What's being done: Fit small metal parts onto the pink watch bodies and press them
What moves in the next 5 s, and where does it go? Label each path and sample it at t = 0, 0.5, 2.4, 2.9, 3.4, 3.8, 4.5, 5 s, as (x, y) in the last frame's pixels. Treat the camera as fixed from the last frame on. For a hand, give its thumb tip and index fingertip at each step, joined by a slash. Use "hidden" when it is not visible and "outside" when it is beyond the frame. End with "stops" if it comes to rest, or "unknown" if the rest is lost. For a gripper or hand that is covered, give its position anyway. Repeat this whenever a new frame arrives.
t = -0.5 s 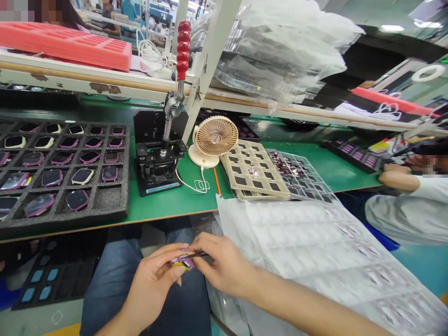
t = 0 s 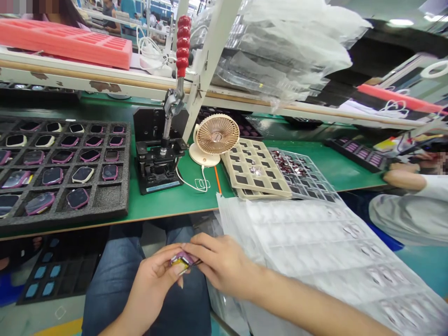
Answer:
pink watch body: (183, 259) (178, 262) hidden hidden (192, 281) (165, 259) stops
black tweezers: (198, 261) (208, 252) (319, 232) (390, 230) (238, 301) (198, 264) (187, 281) (179, 293)
pink watch back cover: hidden hidden hidden hidden (219, 272) (173, 253) (166, 254) (164, 256)
left hand: (186, 262)/(189, 249) (178, 265)/(178, 246) unknown
right hand: (196, 256)/(182, 246) (199, 250)/(187, 246) (312, 231)/(301, 226) (380, 226)/(390, 230) (227, 287)/(221, 274) (179, 260)/(173, 253) (170, 267)/(167, 261) (173, 271)/(166, 263)

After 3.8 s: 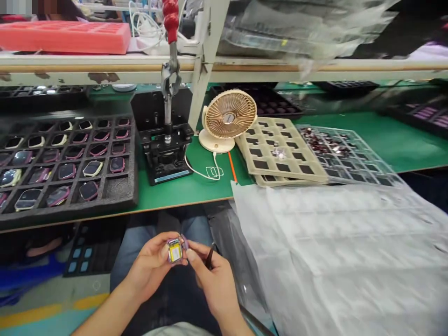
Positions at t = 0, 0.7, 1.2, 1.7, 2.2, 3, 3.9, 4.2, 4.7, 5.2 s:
pink watch body: (175, 250) (174, 246) (173, 248) (170, 245) (173, 247) (174, 206) (169, 166) (166, 162) hidden hidden
black tweezers: (210, 256) (198, 273) (190, 284) (185, 253) (196, 232) (216, 194) (163, 13) (169, 1) (164, 24) (193, 128)
pink watch back cover: (184, 244) (176, 245) (174, 247) (171, 244) (173, 246) (174, 205) (168, 165) (166, 161) hidden hidden
red-handled press lever: (171, 17) (171, 17) (171, 17) (171, 17) (171, 17) (171, 17) outside outside outside (168, 105)
left hand: (170, 249)/(176, 235) (172, 256)/(169, 235) (174, 261)/(168, 239) (164, 238)/(161, 224) (170, 248)/(169, 232) (171, 207)/(179, 202) (164, 168)/(172, 162) (160, 176)/(173, 160) (175, 172)/(172, 158) (137, 218)/(148, 203)
right hand: (189, 252)/(184, 244) (180, 258)/(176, 252) (184, 262)/(175, 254) (172, 254)/(174, 244) (180, 245)/(184, 261) (199, 181)/(194, 190) outside outside outside (156, 108)/(154, 98)

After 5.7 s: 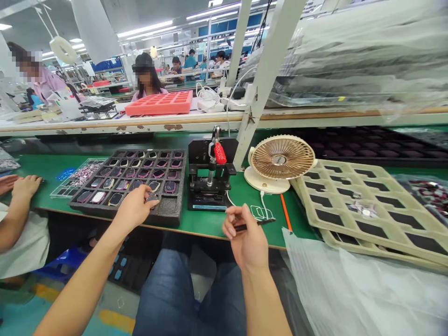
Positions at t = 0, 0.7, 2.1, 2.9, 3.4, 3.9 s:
pink watch body: (152, 199) (195, 255) (199, 270) stops
black tweezers: (252, 224) (236, 275) (234, 302) (234, 305) (231, 304) (234, 310)
left hand: (155, 199)/(153, 192) (194, 244)/(202, 243) (204, 267)/(206, 257) (204, 265)/(208, 257) (200, 268)/(201, 254) (200, 265)/(204, 254)
right hand: (247, 203)/(229, 210) (214, 260)/(211, 250) (214, 284)/(210, 273) (215, 285)/(211, 275) (209, 285)/(206, 275) (210, 285)/(207, 275)

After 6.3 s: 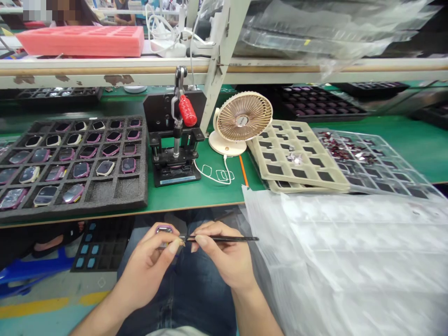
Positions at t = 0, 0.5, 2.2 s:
black tweezers: (223, 239) (235, 241) (211, 233)
left hand: (178, 241)/(186, 244) (175, 236)/(181, 230) (154, 235)/(158, 221)
right hand: (197, 235)/(197, 239) (221, 230)/(208, 241) (197, 241)/(191, 233)

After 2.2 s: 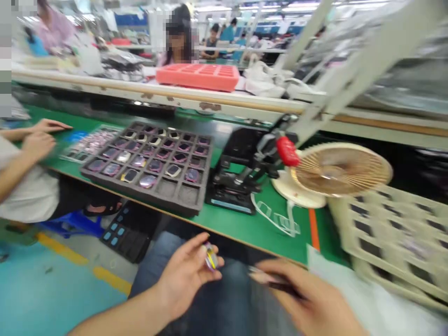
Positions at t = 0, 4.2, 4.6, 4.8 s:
clear tray of small pink and silver parts: (91, 145) hidden hidden (323, 331)
beige compartment tray: (406, 241) (406, 241) (406, 241) outside
right hand: (258, 283)/(252, 271) outside outside unknown

